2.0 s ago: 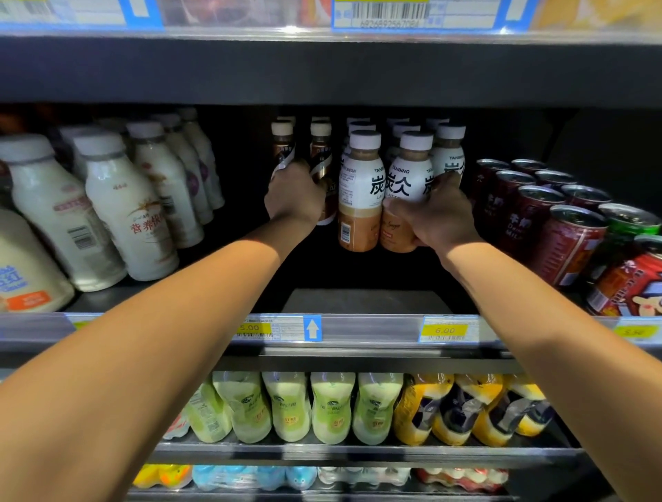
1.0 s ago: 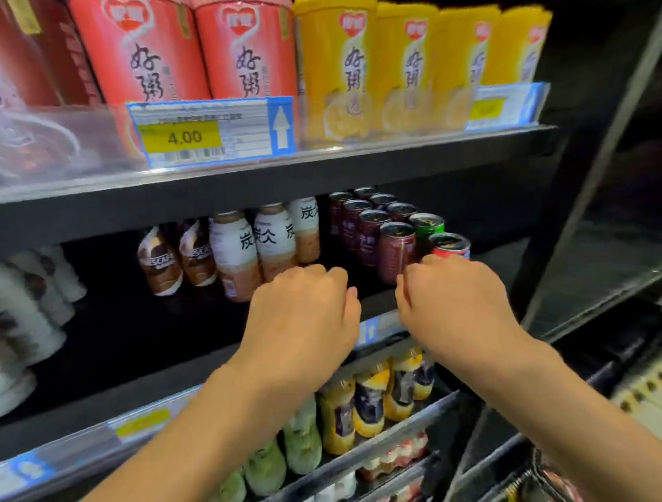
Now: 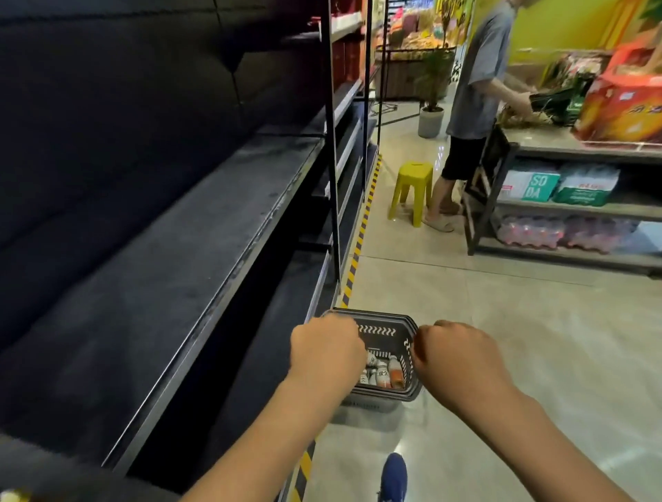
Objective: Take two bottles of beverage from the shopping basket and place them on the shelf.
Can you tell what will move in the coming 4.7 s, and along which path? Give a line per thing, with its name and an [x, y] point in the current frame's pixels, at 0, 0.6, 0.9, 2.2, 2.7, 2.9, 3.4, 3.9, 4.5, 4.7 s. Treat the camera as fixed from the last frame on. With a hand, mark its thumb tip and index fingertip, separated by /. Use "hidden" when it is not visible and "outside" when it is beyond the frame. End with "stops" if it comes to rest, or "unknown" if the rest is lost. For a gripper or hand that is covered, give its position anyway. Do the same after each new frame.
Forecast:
brown Nescafe coffee bottle: hidden [355, 372] [355, 372] [354, 380] [366, 339] [372, 305] [379, 247] [325, 214] [137, 331] outside
white and tan Tanbing latte bottle: hidden [385, 364] [385, 364] [378, 375] [395, 335] [401, 300] [414, 237] [368, 198] [229, 229] [91, 381]
left hand: [350, 329]/[346, 333] [363, 315]/[362, 320] [361, 342]/[359, 346] [362, 384]/[347, 376] [377, 340]/[369, 339] [383, 303]/[374, 305] [391, 238]/[383, 242] [339, 200]/[329, 209] [169, 278]/[134, 301] outside
right hand: [412, 337]/[420, 343] [407, 312]/[410, 317] [396, 339]/[397, 343] [371, 378]/[383, 381] [386, 335]/[396, 341] [392, 299]/[397, 308] [404, 236]/[408, 241] [351, 200]/[356, 201] [193, 244]/[188, 243] [4, 445]/[3, 396]

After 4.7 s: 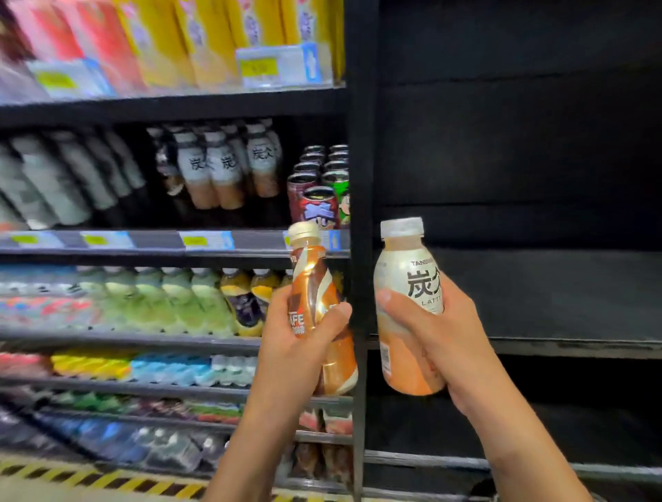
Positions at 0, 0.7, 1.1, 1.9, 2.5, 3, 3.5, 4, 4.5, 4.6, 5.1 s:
brown Nescafe coffee bottle: [319, 309] [60, 262] [76, 200] [137, 172] [156, 170] [156, 169] [157, 168] [154, 168] [120, 166] [120, 166] hidden
white and tan Tanbing latte bottle: [410, 307] [191, 269] [198, 207] [245, 172] [257, 174] [261, 171] [257, 170] [256, 170] [209, 166] [209, 166] hidden
left hand: [348, 303]/[325, 287] [102, 254]/[92, 243] [101, 194]/[95, 187] [153, 173]/[147, 172] [169, 177]/[157, 164] [170, 175]/[156, 161] [170, 176]/[156, 162] [166, 174]/[147, 164] [155, 202]/[159, 208] [172, 221]/[176, 226] [347, 420]/[339, 407]
right hand: [379, 296]/[389, 280] [137, 259]/[171, 245] [156, 193]/[179, 188] [209, 167]/[232, 157] [230, 175]/[248, 165] [233, 173]/[251, 164] [230, 169]/[250, 163] [231, 169]/[256, 173] [189, 203]/[214, 213] [198, 226]/[225, 235] [374, 466]/outside

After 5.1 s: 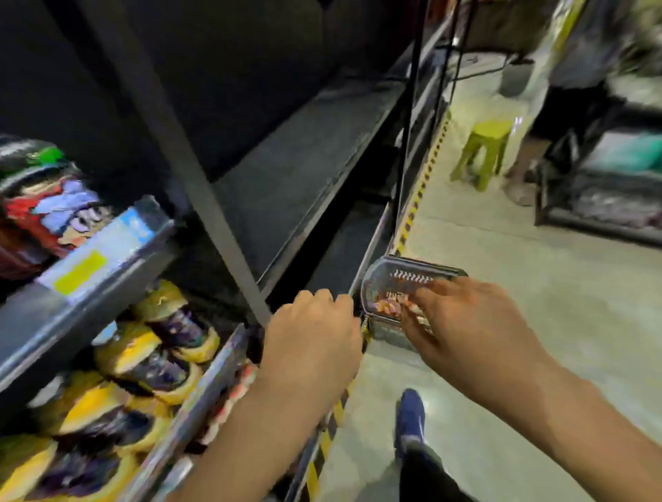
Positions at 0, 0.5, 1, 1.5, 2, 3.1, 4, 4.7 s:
purple and orange Nescafe bottle: hidden hidden [395, 300] [395, 300] [393, 308] [442, 201] [372, 144] [243, 359]
white and orange Tanbing coffee bottle: hidden [438, 316] [438, 316] [438, 316] [437, 316] [463, 211] [404, 127] [308, 246]
left hand: [353, 331]/[339, 333] [430, 253]/[427, 253] [421, 264]/[417, 268] [404, 301]/[402, 297] [401, 312]/[394, 309] [453, 200]/[448, 204] [387, 127]/[377, 143] [265, 285]/[224, 335]
right hand: [408, 312]/[428, 326] [462, 245]/[465, 244] [449, 270]/[450, 271] [435, 308]/[438, 307] [425, 314]/[443, 310] [454, 204]/[462, 205] [392, 128]/[390, 130] [294, 270]/[256, 250]

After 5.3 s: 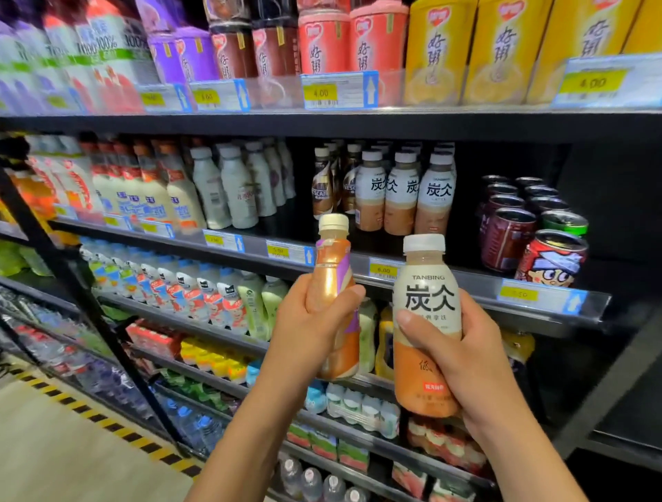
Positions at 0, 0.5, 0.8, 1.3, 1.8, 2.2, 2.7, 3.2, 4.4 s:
purple and orange Nescafe bottle: [334, 297] [317, 203] [332, 194] [337, 194] [339, 192] [342, 190] [343, 186] [345, 185] hidden
white and orange Tanbing coffee bottle: [426, 326] [373, 214] [367, 197] [364, 202] [368, 203] [369, 203] [368, 202] [367, 201] hidden
left hand: [363, 288]/[350, 286] [338, 182]/[328, 191] [332, 178]/[332, 186] [347, 197]/[334, 190] [347, 196]/[337, 187] [341, 192]/[332, 186] [339, 189]/[337, 183] [337, 188]/[340, 184] outside
right hand: [392, 317]/[409, 291] [350, 204]/[364, 201] [348, 186]/[363, 184] [344, 199]/[366, 188] [347, 207]/[374, 191] [348, 207]/[382, 191] [348, 208]/[381, 192] [346, 206]/[380, 192] outside

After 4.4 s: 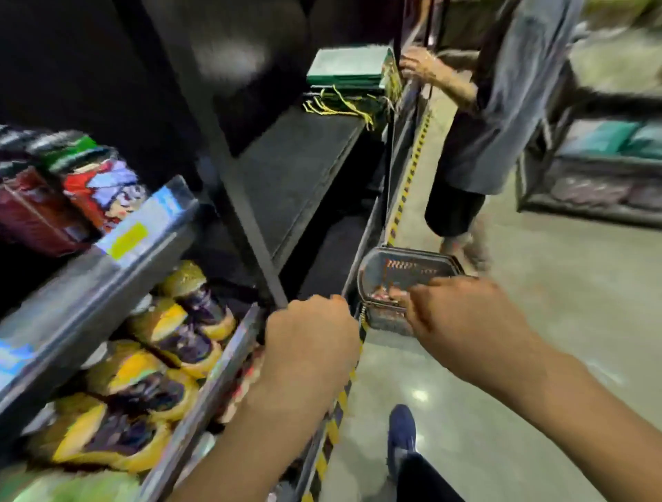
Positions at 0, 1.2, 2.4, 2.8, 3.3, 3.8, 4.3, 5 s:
purple and orange Nescafe bottle: hidden [397, 257] [389, 291] [415, 243] [432, 172] [387, 160] [265, 213] hidden
white and orange Tanbing coffee bottle: hidden [430, 263] [429, 298] [442, 249] [468, 179] [431, 148] [329, 158] outside
left hand: [340, 310]/[338, 322] [405, 267]/[399, 270] [395, 292]/[386, 293] [423, 241]/[419, 246] [447, 164]/[439, 171] [404, 138]/[392, 154] [291, 178]/[280, 193] unknown
right hand: [411, 304]/[435, 327] [428, 271]/[430, 274] [421, 294]/[432, 299] [433, 239]/[440, 249] [460, 166]/[461, 172] [422, 135]/[422, 138] [322, 152]/[311, 143] outside

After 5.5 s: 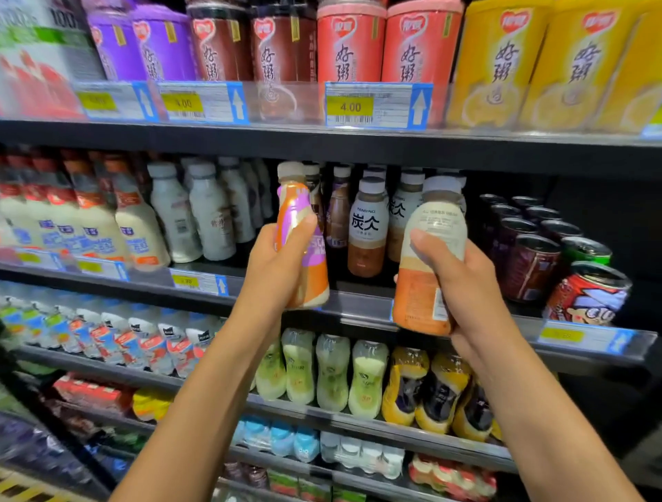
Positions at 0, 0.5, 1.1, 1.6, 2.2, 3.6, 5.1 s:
purple and orange Nescafe bottle: [300, 236] [305, 216] [306, 219] [306, 216] [304, 216] hidden hidden
white and orange Tanbing coffee bottle: [430, 257] [416, 233] [405, 234] [408, 231] [408, 231] hidden hidden
left hand: [314, 212]/[310, 230] [316, 210]/[302, 207] [320, 221]/[302, 212] [319, 220]/[301, 208] [318, 220]/[303, 208] outside outside
right hand: [411, 236]/[413, 234] [392, 228]/[411, 216] [377, 234]/[406, 218] [382, 237]/[411, 218] [382, 239]/[419, 225] outside outside

